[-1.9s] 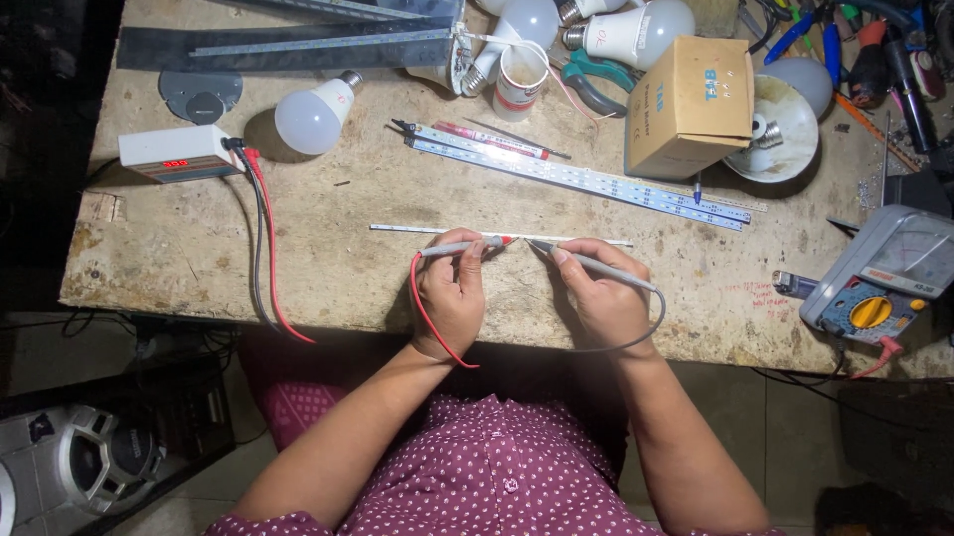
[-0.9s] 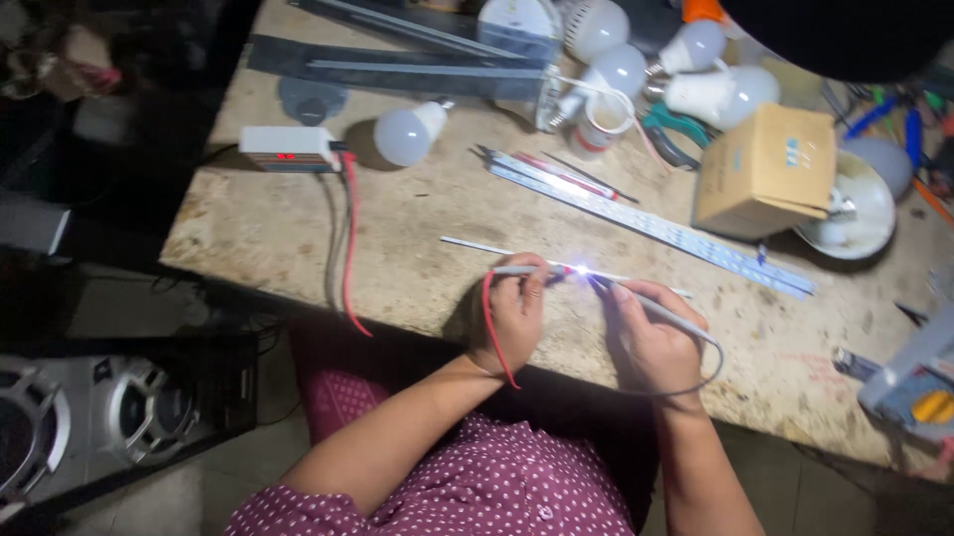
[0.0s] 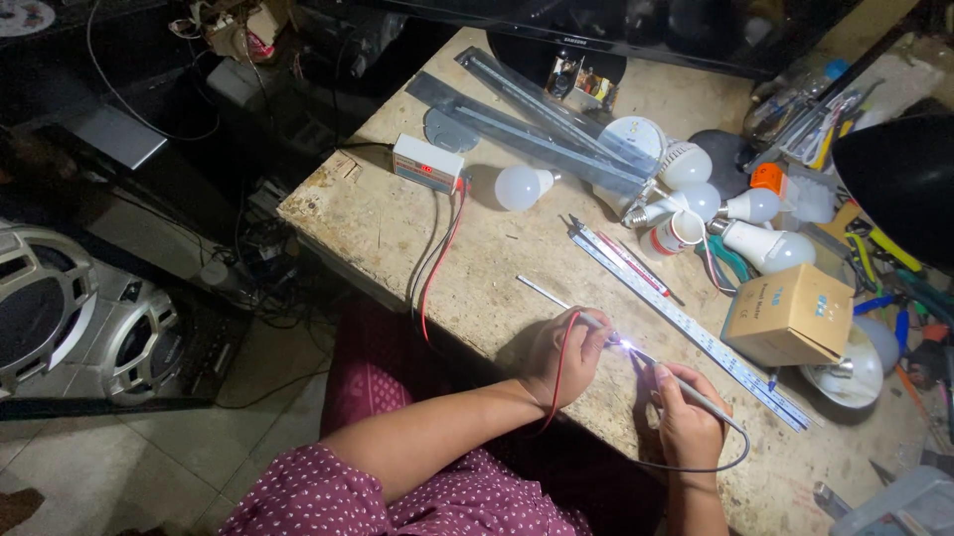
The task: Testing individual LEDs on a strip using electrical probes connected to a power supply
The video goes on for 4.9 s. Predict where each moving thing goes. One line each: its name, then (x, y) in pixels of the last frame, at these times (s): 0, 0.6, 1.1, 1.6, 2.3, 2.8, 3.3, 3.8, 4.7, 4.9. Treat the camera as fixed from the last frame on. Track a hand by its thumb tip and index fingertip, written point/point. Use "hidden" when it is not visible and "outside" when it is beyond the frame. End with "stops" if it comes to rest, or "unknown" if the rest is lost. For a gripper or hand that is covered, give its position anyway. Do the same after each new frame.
grey test probe with red tip and red lead: (595, 323) (593, 322) (590, 334) (596, 334) (598, 332) (599, 332) (610, 338) stops
grey test probe with black tip and black lead: (686, 389) (680, 386) (683, 393) (674, 381) (682, 387) (687, 392) (703, 401) (695, 399) stops
left hand: (606, 329)/(602, 335) (609, 330)/(607, 328) (608, 338)/(604, 334) (611, 333)/(609, 335) (611, 334)/(609, 336) (611, 331)/(607, 334) (626, 339)/(621, 341) stops
right hand: (661, 369)/(659, 369) (660, 369)/(665, 365) (660, 376)/(663, 367) (651, 366)/(650, 362) (657, 367)/(656, 363) (661, 368)/(661, 366) (674, 374)/(678, 367) (666, 374)/(668, 370) stops

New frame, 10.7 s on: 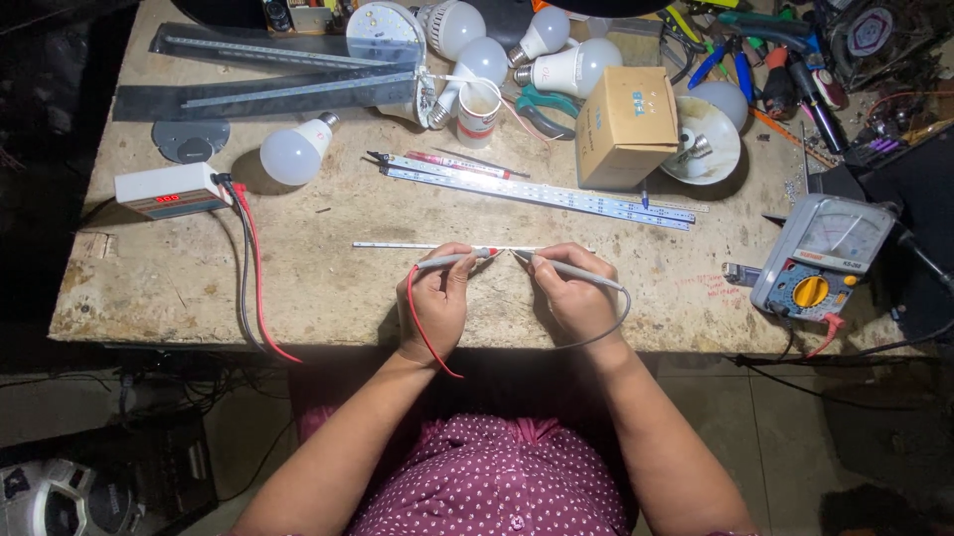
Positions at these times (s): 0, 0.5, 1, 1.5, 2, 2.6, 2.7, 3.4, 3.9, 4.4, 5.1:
grey test probe with black tip and black lead: (568, 270) (567, 272) (569, 271) (569, 270) (569, 269) (568, 267) (568, 268) (571, 265) (581, 262) (573, 264) (596, 270)
right hand: (535, 261)/(533, 254) (534, 263)/(530, 254) (539, 261)/(537, 253) (538, 261)/(536, 253) (537, 260)/(535, 254) (534, 259)/(533, 254) (534, 259)/(533, 253) (534, 256)/(531, 254) (542, 253)/(545, 248) (539, 257)/(542, 251) (562, 254)/(563, 249)

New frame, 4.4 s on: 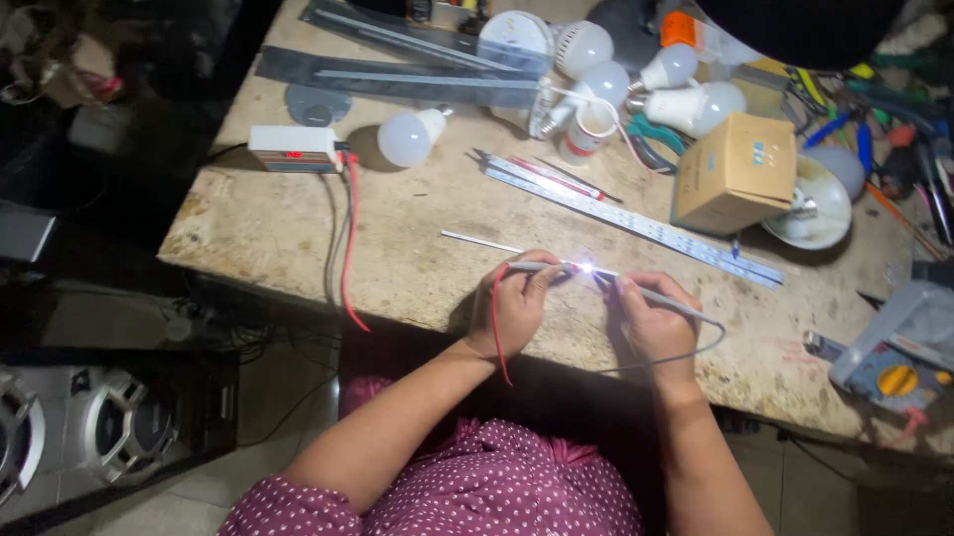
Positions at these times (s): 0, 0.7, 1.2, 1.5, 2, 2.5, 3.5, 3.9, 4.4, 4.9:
grey test probe with red tip and red lead: (540, 266) (546, 265) (552, 266) stops
grey test probe with black tip and black lead: (653, 296) (677, 307) (668, 308) (665, 307) (668, 307) stops
left hand: (555, 267)/(556, 265) (558, 262)/(559, 264) (563, 261)/(562, 262) (570, 261)/(570, 263) stops
right hand: (618, 281)/(622, 277) (645, 284)/(646, 279) (635, 287)/(636, 281) stops

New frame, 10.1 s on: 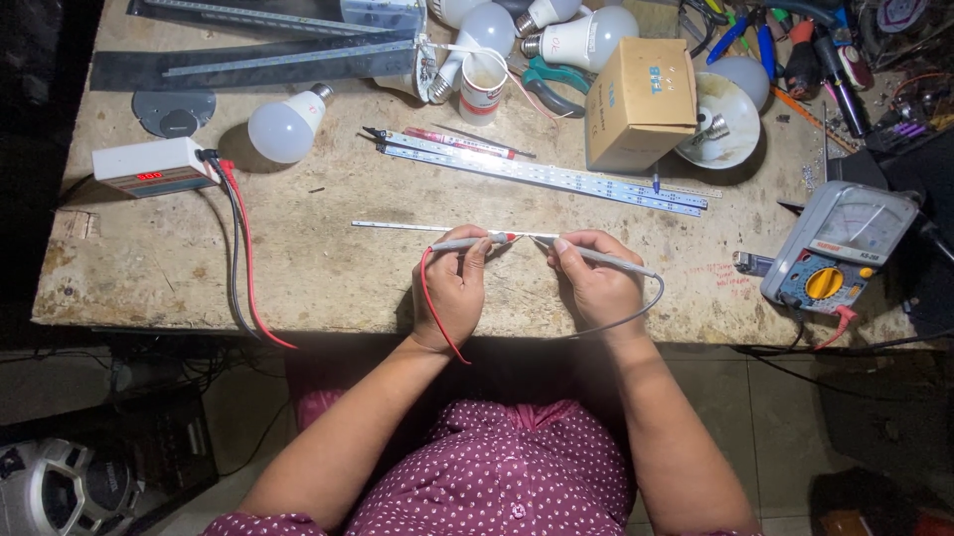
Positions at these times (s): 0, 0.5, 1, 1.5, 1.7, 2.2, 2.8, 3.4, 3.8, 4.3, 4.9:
grey test probe with black tip and black lead: (593, 256) (595, 255) (595, 255) (598, 246) (596, 246) (595, 245) (627, 252) (606, 255) stops
left hand: (487, 238)/(486, 241) (486, 238)/(487, 240) (487, 239)/(486, 240) (488, 239)/(487, 240) (486, 240)/(487, 240) (491, 242)/(491, 240) (488, 243)/(489, 241) (498, 235)/(498, 235) (502, 237)/(501, 235) (507, 238)/(507, 239) (501, 242)/(502, 245)
right hand: (554, 243)/(555, 238) (551, 241)/(554, 239) (557, 241)/(560, 239) (556, 233)/(556, 239) (558, 234)/(558, 239) (562, 234)/(565, 239) (595, 230)/(601, 224) (574, 248)/(577, 239) stops

